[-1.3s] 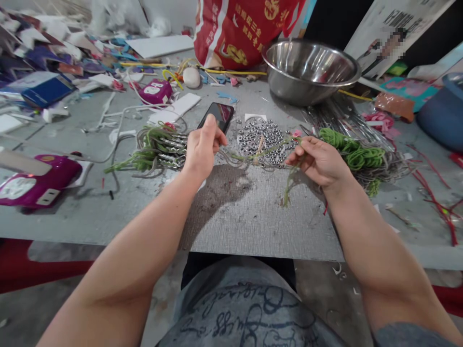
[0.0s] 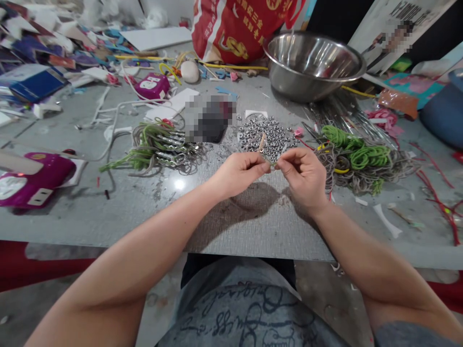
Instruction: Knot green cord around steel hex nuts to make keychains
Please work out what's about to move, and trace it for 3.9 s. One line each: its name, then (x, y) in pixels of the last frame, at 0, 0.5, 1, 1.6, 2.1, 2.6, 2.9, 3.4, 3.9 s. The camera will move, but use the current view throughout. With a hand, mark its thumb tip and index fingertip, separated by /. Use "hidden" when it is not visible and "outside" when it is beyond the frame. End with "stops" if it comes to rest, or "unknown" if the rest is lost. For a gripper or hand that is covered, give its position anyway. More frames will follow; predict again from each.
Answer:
green cord: (273, 167) (264, 158) (263, 161) (268, 204) stops
left hand: (270, 166)/(266, 176) (253, 145)/(246, 156) (257, 154)/(252, 164) (255, 193)/(253, 200) (253, 197)/(250, 203) (254, 195)/(252, 202) stops
right hand: (278, 160)/(281, 160) (277, 160)/(277, 163) (271, 164)/(269, 168) (275, 169)/(276, 173) (304, 148)/(300, 149) (300, 166)/(298, 170) (301, 158)/(298, 161) (303, 164)/(300, 169) (301, 164)/(302, 169)

